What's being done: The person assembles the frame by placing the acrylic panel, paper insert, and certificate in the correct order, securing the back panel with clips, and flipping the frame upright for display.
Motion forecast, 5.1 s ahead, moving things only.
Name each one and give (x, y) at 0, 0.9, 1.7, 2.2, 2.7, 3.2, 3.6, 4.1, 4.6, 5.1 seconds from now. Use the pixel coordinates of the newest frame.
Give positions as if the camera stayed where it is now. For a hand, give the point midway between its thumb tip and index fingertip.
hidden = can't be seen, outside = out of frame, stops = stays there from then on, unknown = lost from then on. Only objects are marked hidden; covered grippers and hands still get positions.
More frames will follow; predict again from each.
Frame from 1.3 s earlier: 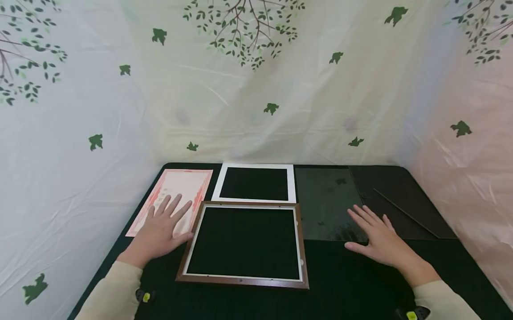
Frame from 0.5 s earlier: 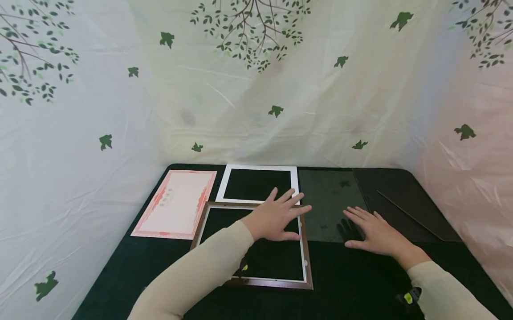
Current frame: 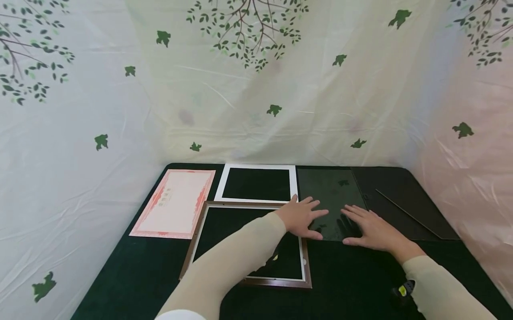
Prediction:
clear acrylic panel: (330, 201) (330, 201) (332, 200) (331, 199) (332, 197) (326, 195) (314, 195) (303, 193) (294, 192) (289, 190)
left hand: (327, 224) (324, 231) (325, 229) (326, 225) (323, 215) (314, 214) (302, 216) (292, 214) (280, 208) (268, 200)
right hand: (343, 226) (338, 229) (339, 228) (340, 225) (338, 220) (329, 222) (315, 225) (307, 223) (303, 223) (315, 199)

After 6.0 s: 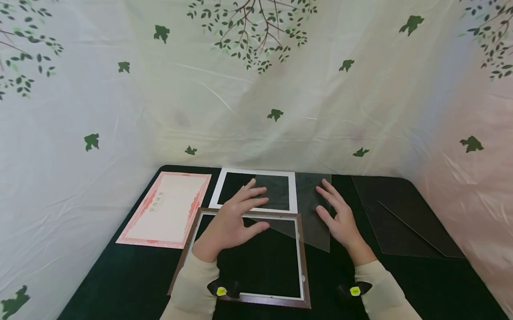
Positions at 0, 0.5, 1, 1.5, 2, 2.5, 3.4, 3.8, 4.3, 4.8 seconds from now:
clear acrylic panel: (293, 204) (293, 201) (294, 197) (308, 183) (320, 180) (316, 184) (311, 184) (306, 185) (298, 187) (280, 186)
left hand: (269, 213) (266, 209) (263, 207) (258, 193) (271, 195) (272, 196) (270, 193) (268, 192) (263, 191) (243, 183)
right hand: (319, 198) (313, 202) (305, 211) (317, 204) (315, 203) (308, 206) (299, 211) (294, 214) (288, 217) (299, 207)

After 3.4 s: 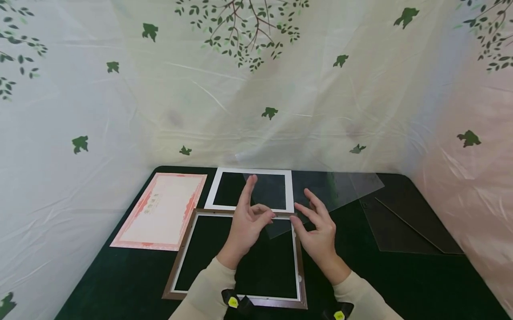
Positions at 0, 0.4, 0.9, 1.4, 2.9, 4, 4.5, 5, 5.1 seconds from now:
clear acrylic panel: (305, 183) (300, 184) (292, 187) (273, 186) (271, 197) (250, 206) (246, 220) (243, 236) (243, 238)
left hand: (263, 193) (261, 192) (256, 191) (235, 184) (228, 186) (204, 197) (200, 211) (198, 229) (198, 231)
right hand: (293, 210) (288, 214) (282, 217) (293, 207) (313, 196) (294, 221) (293, 238) unknown

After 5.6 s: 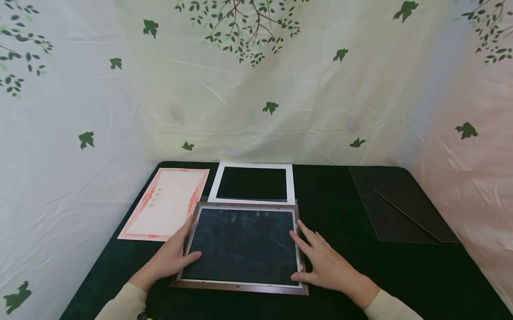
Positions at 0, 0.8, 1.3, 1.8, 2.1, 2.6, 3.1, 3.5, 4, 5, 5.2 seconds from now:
clear acrylic panel: (244, 238) (245, 242) (245, 243) (246, 243) (245, 243) (244, 243) (245, 241) (245, 242) (245, 243) (254, 245) (260, 245)
brown wooden picture frame: (244, 244) (244, 244) (244, 244) (244, 244) (244, 244) (244, 244) (244, 244) (244, 244) (244, 244) (254, 245) (259, 246)
left hand: (200, 232) (204, 241) (206, 244) (210, 250) (209, 259) (208, 259) (208, 259) (208, 260) (207, 260) (217, 262) (223, 263)
right hand: (291, 253) (291, 255) (291, 256) (296, 220) (288, 216) (286, 207) (282, 217) (283, 218) (288, 222) unknown

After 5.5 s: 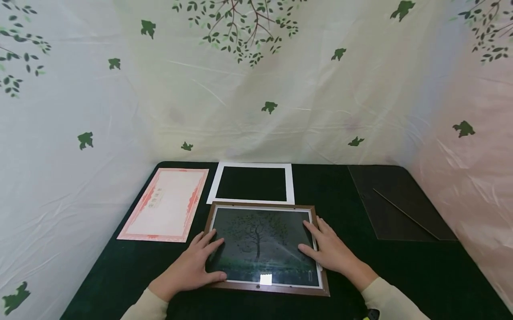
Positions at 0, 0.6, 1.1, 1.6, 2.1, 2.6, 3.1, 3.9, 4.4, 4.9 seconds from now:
white paper mat insert: (252, 183) (252, 183) (252, 183) (252, 183) (252, 183) (253, 180) (257, 176) (262, 179) (264, 195) (263, 203)
left hand: (227, 258) (222, 241) (219, 187) (224, 188) (225, 189) (224, 187) (227, 188) (223, 204) (225, 223) (223, 234)
right hand: (302, 233) (304, 224) (297, 192) (292, 189) (291, 191) (292, 187) (298, 185) (312, 202) (316, 218) (314, 228)

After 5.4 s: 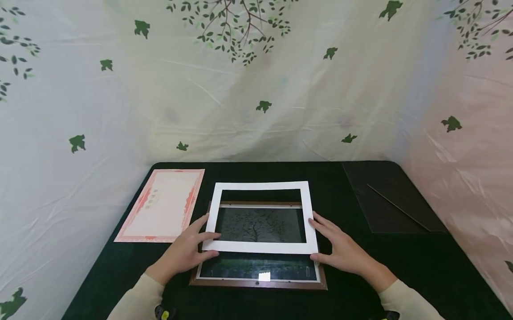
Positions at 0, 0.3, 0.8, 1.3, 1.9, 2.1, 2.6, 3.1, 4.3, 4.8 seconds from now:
white paper mat insert: (261, 216) (260, 223) (259, 230) (259, 232) (258, 231) (258, 231) (259, 231) (259, 230) (257, 239) (257, 240)
left hand: (220, 245) (218, 249) (215, 254) (213, 256) (222, 204) (226, 202) (226, 202) (226, 200) (225, 213) (222, 233)
right hand: (310, 237) (308, 242) (309, 247) (308, 251) (301, 209) (301, 207) unknown

